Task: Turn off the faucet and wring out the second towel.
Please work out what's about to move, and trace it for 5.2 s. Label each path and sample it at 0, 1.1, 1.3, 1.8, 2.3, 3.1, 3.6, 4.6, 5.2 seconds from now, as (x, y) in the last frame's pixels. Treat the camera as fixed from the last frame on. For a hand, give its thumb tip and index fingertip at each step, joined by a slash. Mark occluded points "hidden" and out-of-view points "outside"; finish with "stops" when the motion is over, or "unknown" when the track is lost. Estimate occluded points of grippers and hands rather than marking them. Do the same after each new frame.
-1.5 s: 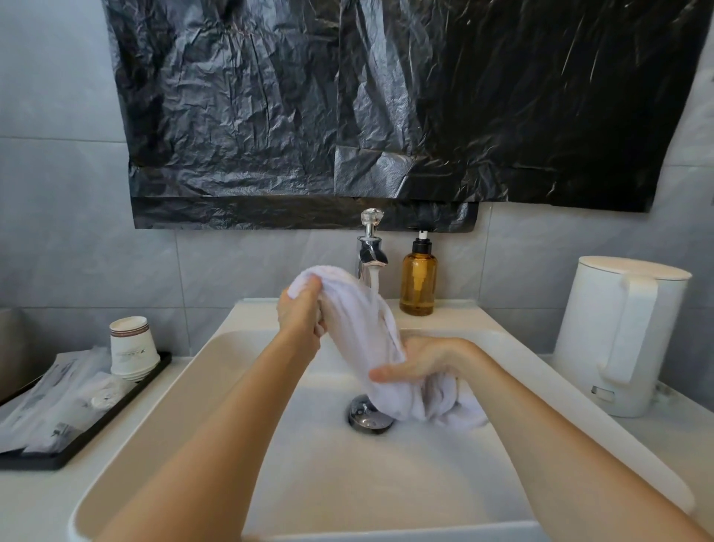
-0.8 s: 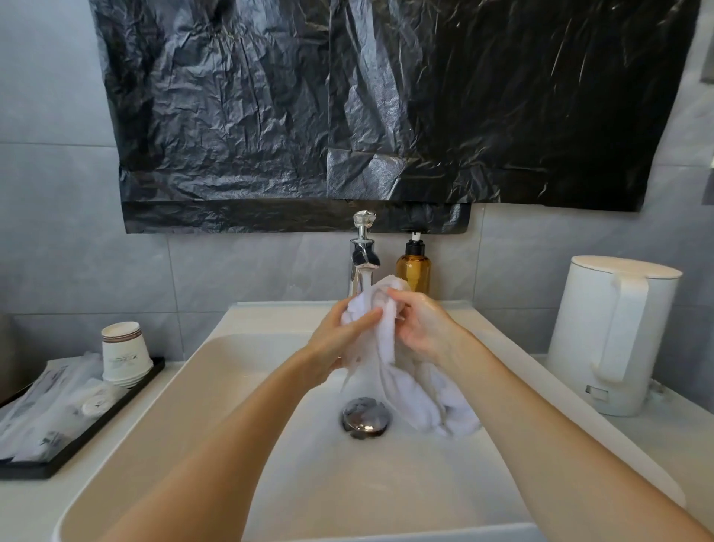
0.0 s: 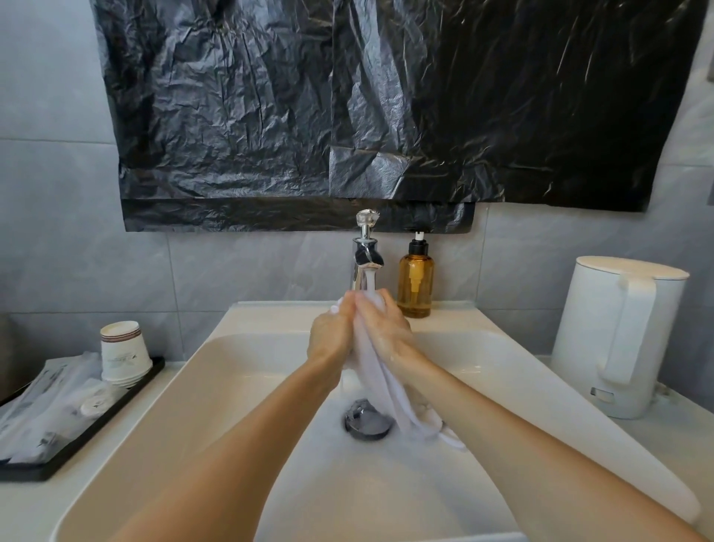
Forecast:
white towel: (379, 369) (362, 348) (353, 344) (356, 331) (370, 330) (345, 317) (354, 330) (358, 325) (366, 330)
left hand: (346, 288)/(357, 315) (317, 289)/(308, 301) (295, 281)/(285, 297) (333, 293)/(315, 298) (358, 297)/(339, 297) (338, 298)/(329, 301) (350, 300)/(349, 307) (348, 300)/(350, 307) (354, 288)/(359, 304)
right hand: (355, 291)/(359, 304) (338, 358)/(354, 334) (372, 385)/(376, 364) (357, 321)/(359, 304) (390, 301)/(390, 315) (345, 291)/(365, 278) (356, 291)/(363, 320) (364, 282)/(370, 303) (379, 291)/(376, 306)

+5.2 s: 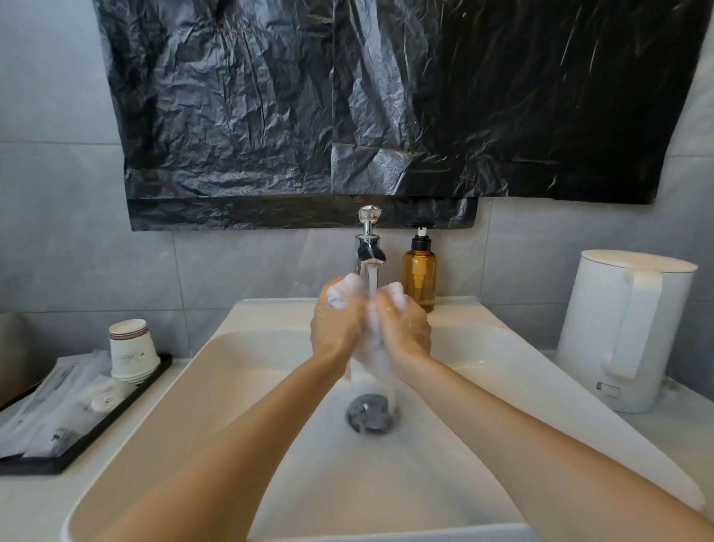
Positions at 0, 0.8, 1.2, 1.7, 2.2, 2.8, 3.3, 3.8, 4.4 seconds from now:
white towel: (370, 326) (371, 335) (367, 351) (325, 334) (293, 248) (287, 236) (296, 287) (301, 270) (296, 297)
left hand: (358, 285)/(364, 301) (367, 288)/(356, 307) (331, 309)/(343, 326) (276, 275)/(289, 296) (233, 189)/(253, 205) (249, 159)/(264, 185) (238, 310)/(240, 279) (324, 323)/(305, 262) (317, 227)/(325, 203)
right hand: (383, 287)/(380, 303) (384, 307)/(380, 312) (387, 311)/(384, 334) (368, 300)/(392, 296) (377, 236)/(373, 197) (314, 241)/(285, 213) (354, 270)/(323, 268) (324, 230)/(291, 210) (328, 274)/(331, 256)

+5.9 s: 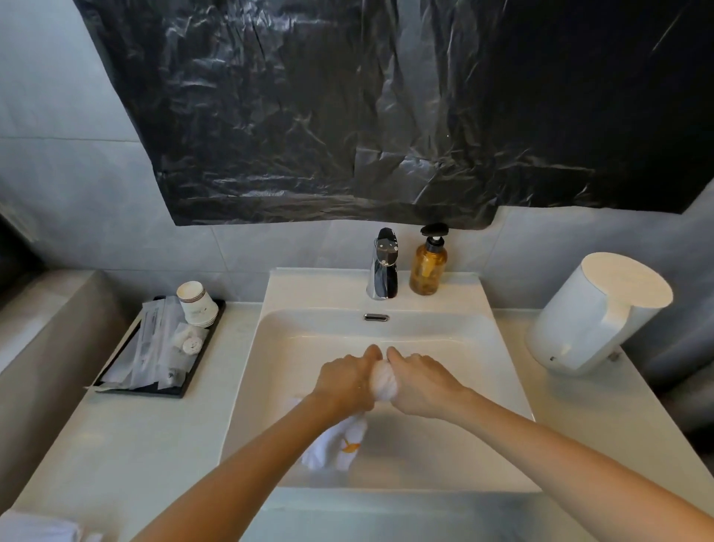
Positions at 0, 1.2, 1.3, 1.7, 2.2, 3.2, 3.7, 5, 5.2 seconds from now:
white towel: (377, 389) (354, 411) (353, 415) (356, 419) (358, 386) (336, 406) (336, 409) (372, 421) (371, 416)
left hand: (370, 394)/(375, 353) (380, 404)/(377, 390) (373, 407)/(370, 383) (368, 385)/(383, 357) (373, 387)/(366, 357) (378, 391)/(364, 379) (367, 414)/(364, 383) (358, 406)/(392, 358) (356, 403)/(384, 368)
right hand: (400, 390)/(392, 368) (411, 398)/(393, 372) (397, 390)/(392, 376) (398, 418)/(400, 408) (376, 392)/(392, 356) (380, 386)/(365, 350) (380, 402)/(354, 359) (380, 449)/(380, 419) (382, 440)/(376, 410)

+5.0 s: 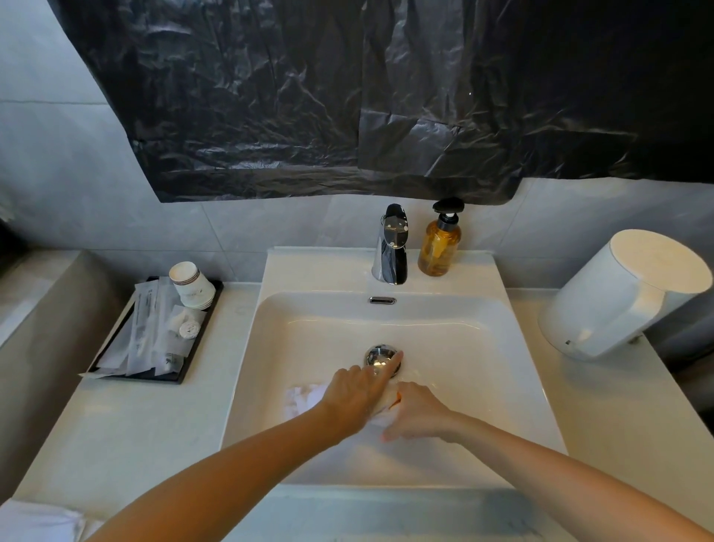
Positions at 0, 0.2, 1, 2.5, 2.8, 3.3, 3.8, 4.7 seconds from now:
white towel: (377, 411) (377, 406) (370, 361) (446, 386) (448, 409) (455, 413) (430, 415) (429, 427)
left hand: (363, 394)/(399, 345) (361, 391)/(390, 355) (372, 394)/(357, 369) (454, 333)/(448, 295) (450, 322)/(446, 294) (400, 355)/(423, 318) (373, 375)/(394, 349) (386, 401)/(388, 381)
right hand: (386, 440)/(386, 408) (389, 432)/(381, 399) (431, 396)/(425, 362) (433, 403)/(434, 337) (417, 363)/(431, 352) (424, 405)/(409, 390) (393, 405)/(401, 388) (403, 386)/(387, 361)

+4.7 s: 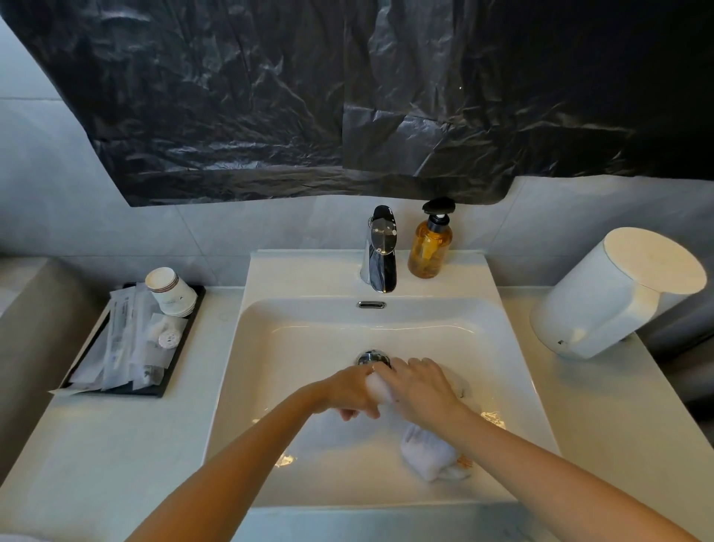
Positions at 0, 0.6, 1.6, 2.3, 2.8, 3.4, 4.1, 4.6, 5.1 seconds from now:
white towel: (422, 438) (436, 413) (426, 439) (448, 367) (463, 393) (439, 427) (400, 407) (440, 414) (423, 429)
left hand: (377, 412)/(379, 390) (395, 376)/(415, 354) (362, 386)/(369, 369) (389, 358)/(391, 336) (378, 378)/(402, 331) (385, 384)/(395, 370) (387, 423)/(384, 407) (385, 406)/(415, 362) (388, 387)/(398, 359)
right hand: (394, 395)/(378, 369) (401, 406)/(396, 397) (392, 399)/(391, 361) (458, 373)/(461, 365) (447, 410)/(457, 406) (404, 431)/(415, 424) (402, 404)/(385, 378) (407, 404)/(412, 394) (402, 400)/(403, 373)

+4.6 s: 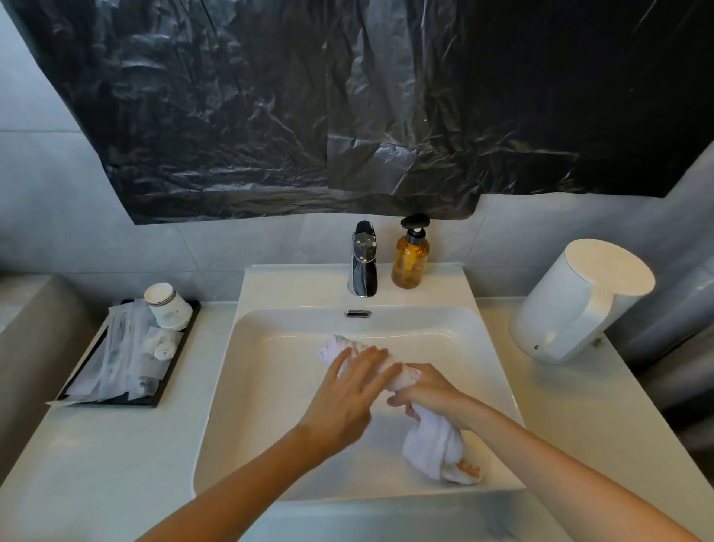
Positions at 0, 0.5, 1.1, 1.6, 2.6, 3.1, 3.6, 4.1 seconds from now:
white towel: (419, 408) (405, 424) (385, 376) (388, 377) (344, 390) (359, 402) (345, 408) (344, 420)
left hand: (369, 404)/(395, 360) (373, 386)/(381, 361) (359, 383)/(356, 369) (356, 385)/(351, 370) (359, 387)/(352, 360) (350, 404)/(346, 370) (369, 398)/(375, 388) (382, 415)/(368, 390)
right hand: (389, 400)/(393, 390) (385, 398)/(386, 374) (386, 395)/(402, 362) (403, 386)/(408, 399) (385, 366)/(368, 299) (386, 396)/(378, 374) (376, 374)/(366, 350) (407, 383)/(386, 362)

